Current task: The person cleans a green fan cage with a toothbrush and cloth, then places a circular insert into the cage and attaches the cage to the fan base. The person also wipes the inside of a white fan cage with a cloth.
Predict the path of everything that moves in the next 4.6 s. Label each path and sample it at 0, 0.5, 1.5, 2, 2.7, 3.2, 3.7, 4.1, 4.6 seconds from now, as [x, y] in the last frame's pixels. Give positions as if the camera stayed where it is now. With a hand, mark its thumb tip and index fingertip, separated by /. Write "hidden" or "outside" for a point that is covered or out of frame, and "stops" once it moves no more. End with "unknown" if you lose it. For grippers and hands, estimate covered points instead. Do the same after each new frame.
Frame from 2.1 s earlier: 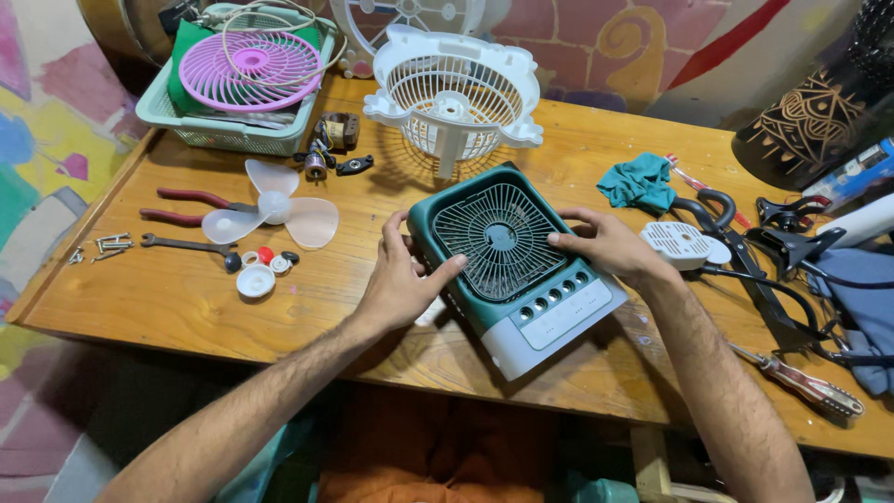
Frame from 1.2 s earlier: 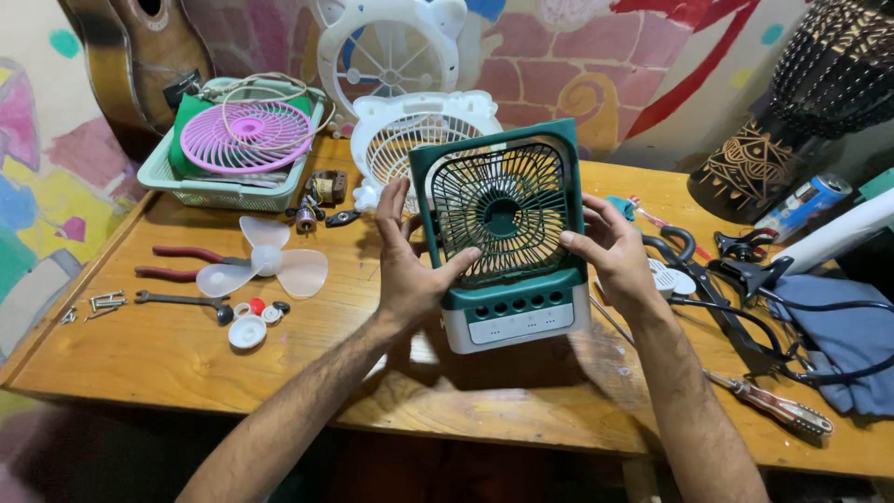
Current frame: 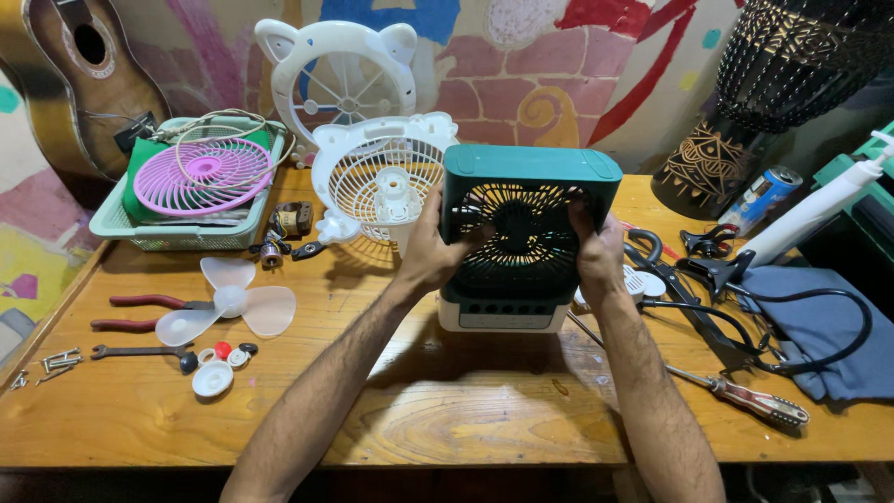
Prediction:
green and white box fan: [518, 238] [523, 230] [512, 246] [506, 243] [499, 239] [499, 239] [502, 245] [521, 214] [597, 144]
left hand: [492, 233]/[466, 178] [493, 203]/[485, 174] [494, 196]/[471, 143] [495, 180]/[475, 146] [475, 142]/[468, 135] [477, 141]/[473, 143] [475, 150]/[471, 148] [507, 126]/[494, 112] [575, 114]/[566, 69]
right hand: [578, 204]/[564, 200] [580, 203]/[575, 200] [558, 194]/[567, 173] [554, 186]/[560, 169] [540, 178]/[547, 157] [535, 182]/[539, 167] [550, 185]/[561, 156] [594, 156]/[604, 128] [668, 103]/[677, 76]

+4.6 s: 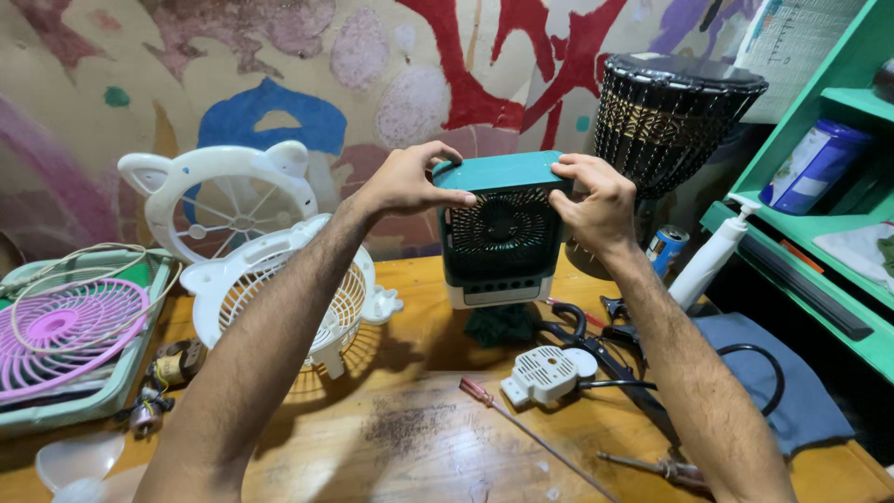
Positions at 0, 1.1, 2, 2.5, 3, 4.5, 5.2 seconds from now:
green and white box fan: [499, 229] [518, 183] [517, 182] [517, 183] [516, 204] stops
white fan cage with ears and paws: [279, 300] [279, 300] [279, 300] [279, 300] [279, 300] [293, 287] [309, 267]
teal cloth: [500, 326] [500, 326] [500, 326] [500, 326] [500, 326] [500, 326] [471, 304]
left hand: [470, 205]/[457, 161] [505, 170]/[498, 141] [505, 165]/[497, 139] [502, 166]/[496, 137] [488, 186]/[482, 156] [352, 336]/[352, 298] [378, 358]/[360, 321]
right hand: [554, 188]/[556, 163] [560, 169]/[565, 153] [559, 168]/[565, 151] [557, 168]/[565, 146] [560, 181]/[570, 151] [492, 351]/[494, 333] [470, 302]/[475, 296]

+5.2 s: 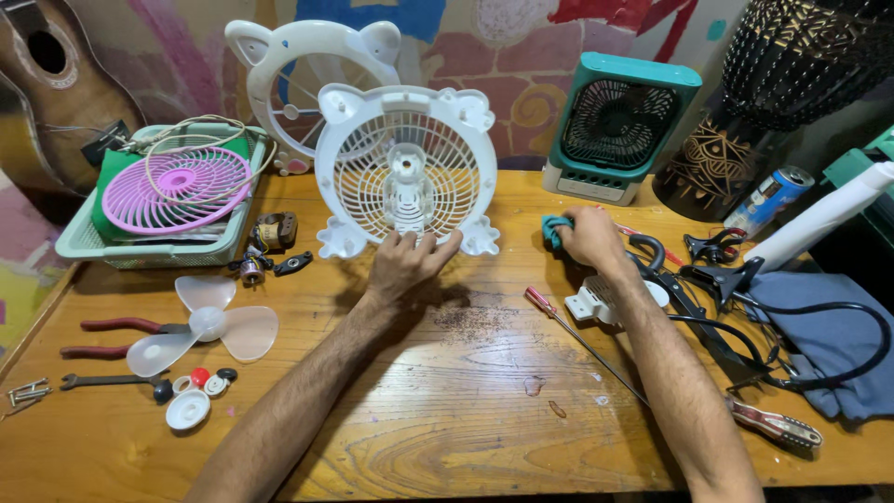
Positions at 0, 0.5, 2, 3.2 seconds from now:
white fan cage with ears and paws: [407, 172] [451, 142] [519, 153] [532, 166]
teal cloth: [556, 231] [549, 166] [537, 135] [538, 155]
left hand: [469, 264]/[456, 226] [473, 254]/[495, 239] [442, 160]/[430, 121] [449, 170]/[446, 131]
right hand: [557, 227]/[562, 222] [539, 162]/[557, 151] [571, 127]/[574, 127] [562, 142]/[572, 132]

